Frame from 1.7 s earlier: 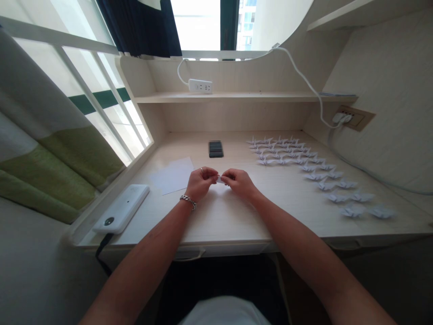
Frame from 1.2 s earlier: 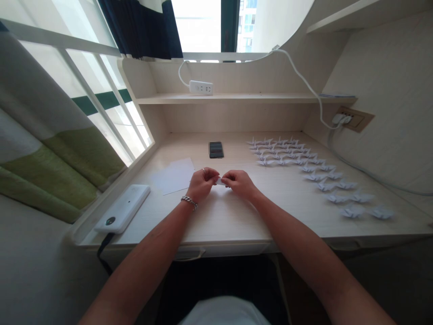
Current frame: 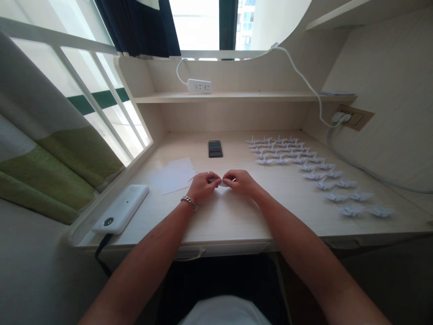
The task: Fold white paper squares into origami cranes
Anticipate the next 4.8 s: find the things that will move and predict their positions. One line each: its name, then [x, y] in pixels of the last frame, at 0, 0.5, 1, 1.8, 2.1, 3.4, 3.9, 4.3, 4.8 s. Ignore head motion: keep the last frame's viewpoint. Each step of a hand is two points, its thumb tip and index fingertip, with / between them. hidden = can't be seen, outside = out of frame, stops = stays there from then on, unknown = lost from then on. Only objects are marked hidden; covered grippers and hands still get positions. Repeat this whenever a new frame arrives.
partly folded white paper crane: [222, 181] [222, 182] [224, 183] [222, 175] stops
left hand: [220, 181]/[221, 182] [221, 181]/[221, 183] [217, 180]/[218, 184] [222, 177]/[220, 179] [220, 176]/[218, 177] [221, 175]/[218, 173] stops

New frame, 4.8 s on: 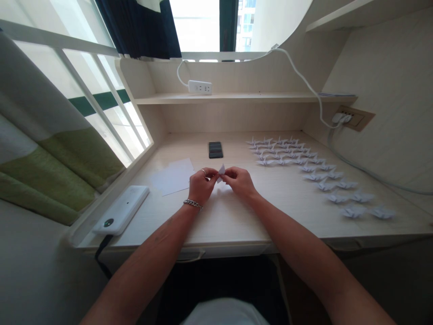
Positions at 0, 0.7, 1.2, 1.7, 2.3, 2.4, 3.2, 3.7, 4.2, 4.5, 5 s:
partly folded white paper crane: [221, 173] [222, 173] [222, 172] [224, 168] [225, 169] [225, 169] [220, 176] [220, 176] [219, 178] [220, 179] [222, 183]
left hand: [219, 174]/[218, 174] [220, 175]/[219, 174] [221, 176]/[220, 177] [223, 177]/[227, 175] [223, 174]/[223, 172] [223, 174]/[223, 173] [221, 174]/[220, 175] [222, 174]/[219, 177] [222, 175]/[219, 179] [223, 177]/[219, 180] [225, 180]/[221, 183]

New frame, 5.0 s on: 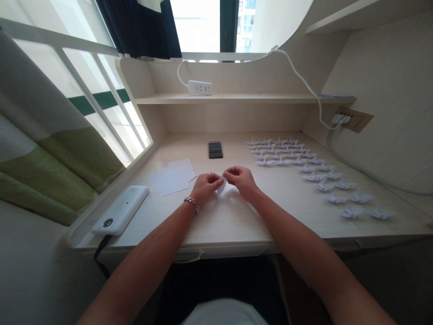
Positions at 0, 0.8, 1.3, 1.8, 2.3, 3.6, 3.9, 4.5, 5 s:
partly folded white paper crane: [221, 183] [222, 184] [223, 184] [221, 177] [219, 179] [219, 177] [221, 174] [222, 176] [221, 179]
left hand: [225, 180]/[221, 184] [225, 182]/[222, 186] [225, 183]/[222, 186] [224, 179]/[220, 177] [221, 176]/[214, 170] [213, 169]/[207, 167] [224, 177]/[218, 174] stops
right hand: [222, 173]/[226, 173] [222, 175]/[228, 171] [227, 167]/[229, 168] [226, 173]/[228, 169] [219, 180]/[222, 183] [221, 178]/[223, 179] [221, 176]/[224, 175] stops

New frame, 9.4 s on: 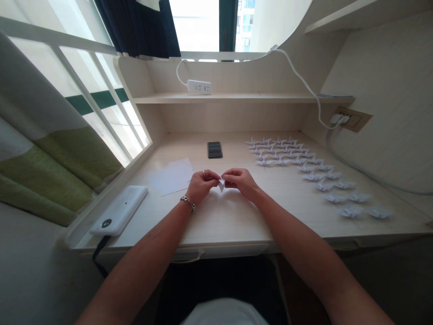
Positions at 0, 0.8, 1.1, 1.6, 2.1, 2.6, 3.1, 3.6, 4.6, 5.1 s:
partly folded white paper crane: [221, 183] [220, 183] [219, 183] [218, 182] [218, 181] [219, 180] [220, 179] [219, 174] stops
left hand: [221, 181]/[220, 179] [222, 177]/[221, 179] [220, 178]/[219, 180] [220, 177]/[219, 178] stops

